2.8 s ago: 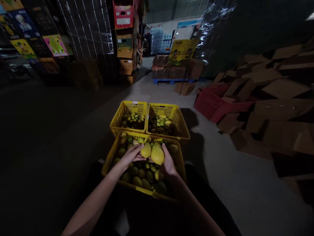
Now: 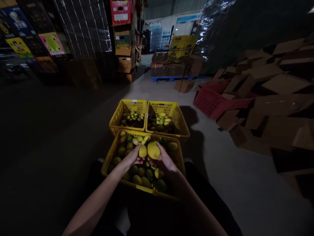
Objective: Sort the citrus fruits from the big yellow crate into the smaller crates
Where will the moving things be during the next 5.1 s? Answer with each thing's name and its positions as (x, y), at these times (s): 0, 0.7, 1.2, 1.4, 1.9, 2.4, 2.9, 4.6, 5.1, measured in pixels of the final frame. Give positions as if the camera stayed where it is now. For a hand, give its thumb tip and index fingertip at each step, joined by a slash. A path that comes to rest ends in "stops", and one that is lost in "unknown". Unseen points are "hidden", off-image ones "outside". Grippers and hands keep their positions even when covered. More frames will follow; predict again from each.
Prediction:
small yellow lemon: (143, 151) (144, 142) (142, 143) (143, 146) (143, 151) (144, 145) (144, 140) hidden hidden
large yellow lemon: (154, 151) (156, 145) (153, 146) (154, 151) (155, 151) (161, 145) (156, 145) (162, 155) hidden
left hand: (142, 142)/(145, 154) (145, 147)/(143, 137) (144, 141)/(146, 138) (147, 146)/(146, 140) (142, 141)/(148, 154) (148, 150)/(142, 141) (141, 140)/(142, 136) (125, 135)/(126, 134) (131, 147)/(133, 148)
right hand: (156, 143)/(146, 148) (154, 151)/(157, 140) (157, 144)/(154, 142) (150, 153)/(149, 146) (157, 141)/(148, 149) (153, 151)/(162, 138) (156, 151)/(158, 141) (161, 150)/(158, 150) unknown

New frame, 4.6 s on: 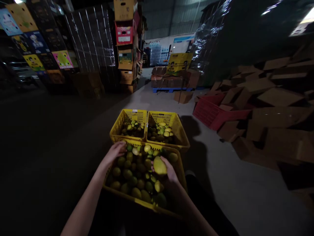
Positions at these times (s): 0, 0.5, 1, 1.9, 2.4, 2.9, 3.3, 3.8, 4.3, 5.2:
round yellow lemon: (173, 157) (173, 157) hidden hidden (163, 157) (155, 168) (161, 160) (156, 157) (152, 159) (149, 165)
large greenish-yellow lemon: hidden hidden hidden hidden hidden hidden (132, 164) (141, 160) (138, 159) (137, 167)
left hand: (124, 144)/(125, 143) (130, 157)/(131, 158) (128, 160)/(127, 159) (121, 166)/(120, 163) (129, 175)/(130, 171) (129, 177)/(133, 180) (132, 171)/(132, 160) (148, 171)/(139, 154) (142, 169)/(136, 152) (134, 154)/(143, 161)

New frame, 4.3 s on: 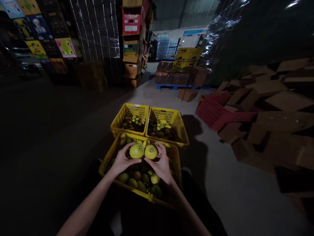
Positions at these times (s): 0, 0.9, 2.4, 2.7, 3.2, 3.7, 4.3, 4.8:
round yellow lemon: (151, 152) (148, 158) (139, 150) (137, 148) (136, 149) (137, 150) (138, 147) (135, 146)
large greenish-yellow lemon: (137, 151) (135, 159) (153, 150) (151, 152) (150, 154) (150, 153) (151, 150) (148, 151)
left hand: (141, 161)/(136, 144) (134, 147)/(142, 154) (143, 158)/(138, 144) (135, 148)/(134, 143) (131, 144)/(137, 146) (137, 148)/(139, 149) (135, 151)/(134, 143) (140, 150)/(138, 143)
right hand: (145, 157)/(155, 142) (151, 151)/(147, 150) (148, 155)/(156, 144) (151, 155)/(154, 147) (155, 151)/(151, 152) (153, 151)/(149, 151) (151, 156)/(155, 146) (154, 153)/(152, 148)

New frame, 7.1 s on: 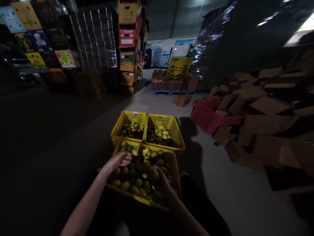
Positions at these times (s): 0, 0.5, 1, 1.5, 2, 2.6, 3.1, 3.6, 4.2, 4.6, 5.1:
large greenish-yellow lemon: (154, 175) (154, 149) hidden hidden hidden hidden hidden hidden hidden hidden hidden
smooth oval yellow lemon: hidden hidden hidden hidden (148, 164) (158, 155) (158, 153) (155, 149) (149, 153) stops
large orange-yellow lemon: hidden hidden hidden hidden hidden hidden (139, 172) (142, 149) (134, 153) (135, 151) (136, 151)
left hand: (128, 149)/(130, 153) (123, 160)/(122, 159) (125, 170)/(124, 167) (125, 166)/(123, 163) (131, 174)/(128, 171) (140, 189)/(137, 183) (140, 176)/(136, 170) (139, 150)/(140, 145) (131, 147)/(138, 152) (141, 158)/(136, 146) (142, 159)/(136, 145)
right hand: (151, 183)/(153, 169) (164, 144)/(160, 146) (147, 162)/(147, 161) (147, 170)/(145, 161) (146, 168)/(147, 161) (154, 158)/(157, 150) (154, 157)/(156, 149) (150, 151)/(156, 146) (147, 156)/(150, 148) (145, 156)/(151, 146) (146, 157)/(154, 147)

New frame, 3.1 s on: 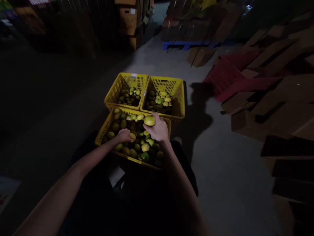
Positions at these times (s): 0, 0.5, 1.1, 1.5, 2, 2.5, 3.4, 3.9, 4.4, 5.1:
smooth oval yellow lemon: (150, 121) (145, 117) (138, 121) (138, 120) (139, 120) (138, 120) (137, 126) (124, 124) (112, 123) (115, 124)
large orange-yellow lemon: (132, 137) (131, 117) (122, 121) (123, 119) (124, 119) (123, 119) (111, 126) (120, 130) (129, 129) (127, 126)
left hand: (133, 141)/(130, 136) (127, 117)/(129, 113) (119, 115)/(127, 120) (128, 126)/(124, 113) (129, 127)/(124, 112) (126, 127)/(122, 113) (108, 120)/(115, 115) (118, 121)/(123, 119) (111, 115)/(112, 115) (111, 117)/(115, 114)
right hand: (145, 125)/(149, 116) (139, 119)/(147, 113) (134, 124)/(141, 116) (133, 124)/(142, 114) (133, 125)/(144, 115) (135, 127)/(143, 116) (140, 118)/(137, 119) (117, 136)/(123, 121) (126, 133)/(130, 125) (121, 131)/(131, 118)

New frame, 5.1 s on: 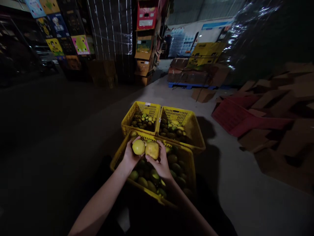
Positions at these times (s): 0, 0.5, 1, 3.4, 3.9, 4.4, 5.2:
smooth oval yellow lemon: (138, 147) (140, 144) (141, 153) hidden hidden hidden hidden
large orange-yellow lemon: (153, 151) (156, 152) (162, 160) (155, 184) hidden hidden hidden
left hand: (134, 139)/(139, 137) (136, 139)/(141, 138) (142, 142)/(145, 144) (138, 167)/(135, 164) (137, 171)/(133, 168) (138, 172)/(132, 167) (139, 168)/(137, 165)
right hand: (148, 155)/(156, 142) (160, 145)/(154, 146) (166, 147)/(158, 149) (163, 175)/(163, 172) (188, 146)/(181, 145) (159, 189)/(154, 177) unknown

